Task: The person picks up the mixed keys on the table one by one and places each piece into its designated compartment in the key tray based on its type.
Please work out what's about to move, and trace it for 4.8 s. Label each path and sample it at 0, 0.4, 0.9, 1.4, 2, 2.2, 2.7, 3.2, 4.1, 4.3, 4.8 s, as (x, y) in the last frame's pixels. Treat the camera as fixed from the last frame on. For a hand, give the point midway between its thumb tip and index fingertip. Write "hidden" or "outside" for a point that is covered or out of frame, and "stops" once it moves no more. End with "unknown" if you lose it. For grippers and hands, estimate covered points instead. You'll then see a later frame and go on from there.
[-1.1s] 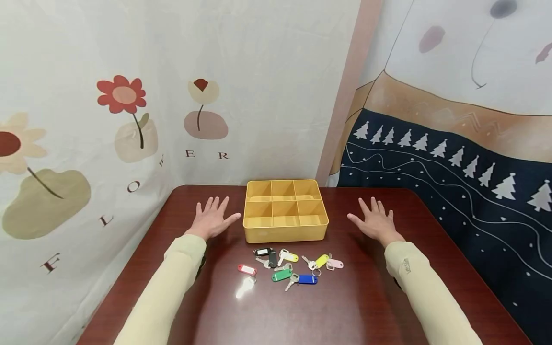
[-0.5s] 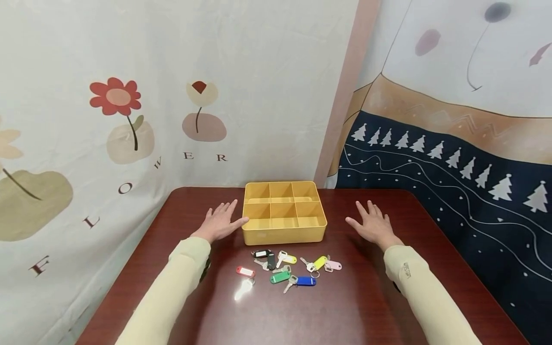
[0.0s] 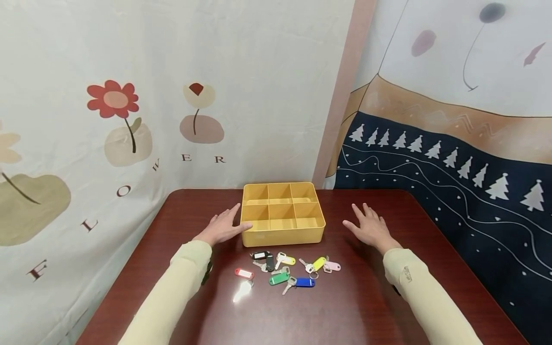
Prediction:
key with pink tag: (331, 265) (331, 265) (331, 265) (331, 265) (329, 265) (329, 265) (327, 262) (327, 258) (334, 222) (332, 214) (324, 196)
right hand: (342, 214) (336, 218) (324, 235) (321, 258) (320, 267) (319, 269) (321, 270) (322, 263) (328, 221) (328, 211) (319, 193)

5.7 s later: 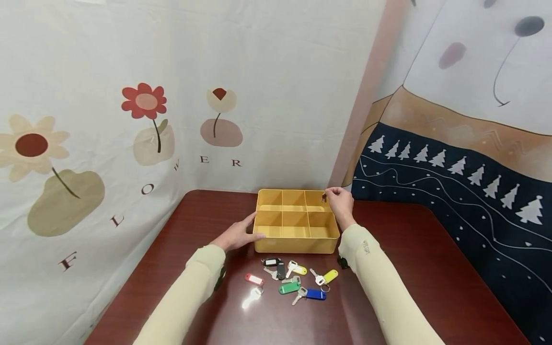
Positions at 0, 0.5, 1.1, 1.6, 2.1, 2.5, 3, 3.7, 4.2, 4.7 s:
right hand: (320, 191) (319, 192) (326, 194) (329, 198) (329, 205) (334, 210) (338, 232) (330, 267) (324, 279) (318, 282)

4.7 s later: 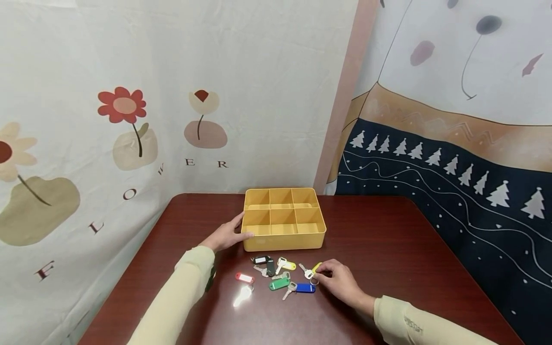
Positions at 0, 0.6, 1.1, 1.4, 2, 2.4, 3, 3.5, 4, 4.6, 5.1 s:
key with yellow tag: (313, 271) (313, 271) (315, 268) (319, 262) (319, 245) (319, 232) (314, 216) (310, 211) (306, 230) stops
right hand: (306, 278) (306, 279) (311, 269) (311, 260) (312, 240) (312, 226) (309, 209) (304, 206) (302, 206) (301, 206) (297, 210)

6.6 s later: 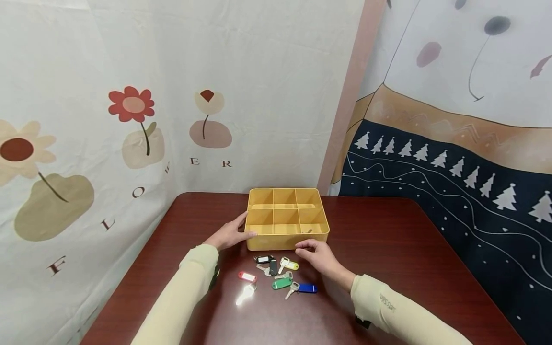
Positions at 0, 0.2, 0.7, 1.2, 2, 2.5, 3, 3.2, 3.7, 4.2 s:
key with yellow labelled tag: (289, 265) (289, 265) (289, 265) (288, 265) (285, 267) (287, 267) (289, 252) (292, 246) (300, 228) (311, 215)
right hand: (288, 251) (285, 255) (279, 259) (277, 260) (276, 264) (279, 260) (283, 250) (286, 243) (295, 222) (306, 209)

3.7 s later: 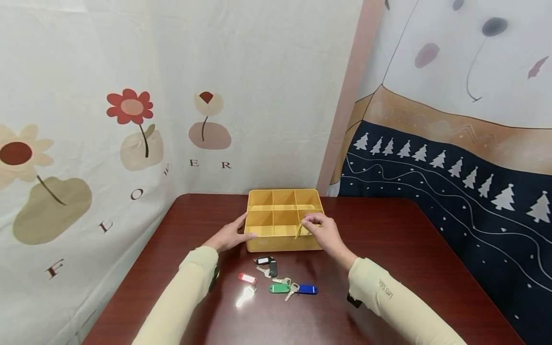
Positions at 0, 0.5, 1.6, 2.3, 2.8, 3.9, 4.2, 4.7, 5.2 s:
key with yellow labelled tag: (300, 229) (310, 216) (309, 228) stops
right hand: (295, 224) (306, 210) (310, 204) (309, 205) (305, 208) (299, 226) (298, 238) (295, 267) (288, 285)

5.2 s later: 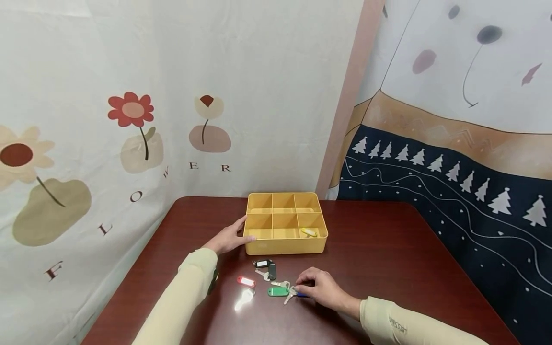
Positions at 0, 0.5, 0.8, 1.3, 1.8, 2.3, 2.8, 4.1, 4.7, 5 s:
key with blue tag: (300, 292) (301, 289) (301, 288) (301, 287) (300, 280) (298, 260) (296, 240) (294, 208) (293, 201) (289, 198)
right hand: (287, 289) (288, 294) (288, 295) (290, 291) (293, 278) (291, 255) (290, 234) (287, 200) (286, 193) (284, 191)

